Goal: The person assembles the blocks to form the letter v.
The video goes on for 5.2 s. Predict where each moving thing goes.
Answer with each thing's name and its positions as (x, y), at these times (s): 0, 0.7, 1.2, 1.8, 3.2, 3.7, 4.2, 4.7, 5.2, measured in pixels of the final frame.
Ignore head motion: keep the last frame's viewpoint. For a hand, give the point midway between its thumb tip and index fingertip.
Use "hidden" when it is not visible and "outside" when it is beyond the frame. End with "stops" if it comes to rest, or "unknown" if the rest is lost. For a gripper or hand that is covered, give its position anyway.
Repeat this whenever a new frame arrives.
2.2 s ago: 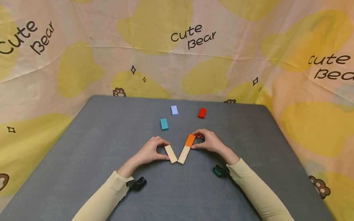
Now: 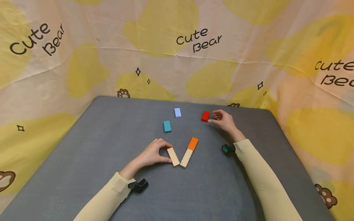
red block: (205, 116) (205, 116) (205, 116) (206, 116) (206, 117) (206, 119) (206, 121) (206, 122) (206, 125)
right hand: (209, 117) (207, 116) (206, 116) (206, 117) (206, 118) (206, 119) (205, 121) (206, 123) (206, 126)

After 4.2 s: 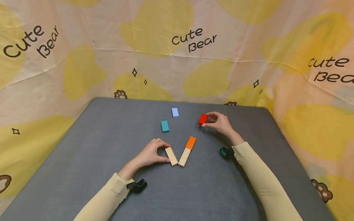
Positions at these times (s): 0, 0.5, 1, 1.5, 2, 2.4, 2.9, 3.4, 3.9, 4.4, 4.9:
red block: (203, 120) (203, 121) (203, 124) (203, 126) (199, 127) (198, 128) (197, 129) stops
right hand: (202, 120) (203, 122) (203, 125) (202, 127) (199, 128) (198, 129) (197, 130) stops

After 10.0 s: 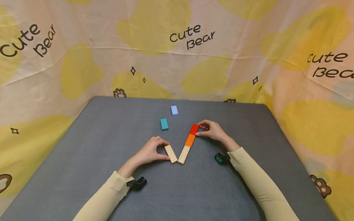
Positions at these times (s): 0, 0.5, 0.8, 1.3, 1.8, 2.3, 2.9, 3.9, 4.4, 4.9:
teal block: (164, 124) (164, 124) (164, 124) (164, 124) (165, 124) (164, 124) (164, 124) (163, 129) (162, 133) (164, 135)
left hand: (168, 152) (165, 140) (162, 130) (161, 124) (161, 124) (161, 125) (161, 125) (159, 131) (159, 134) (161, 137)

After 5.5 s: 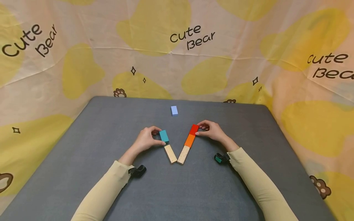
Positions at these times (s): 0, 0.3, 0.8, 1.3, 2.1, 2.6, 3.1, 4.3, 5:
left hand: (161, 138) (161, 138) (162, 139) (161, 140) (161, 141) (161, 140) (162, 138) (161, 139) (163, 124)

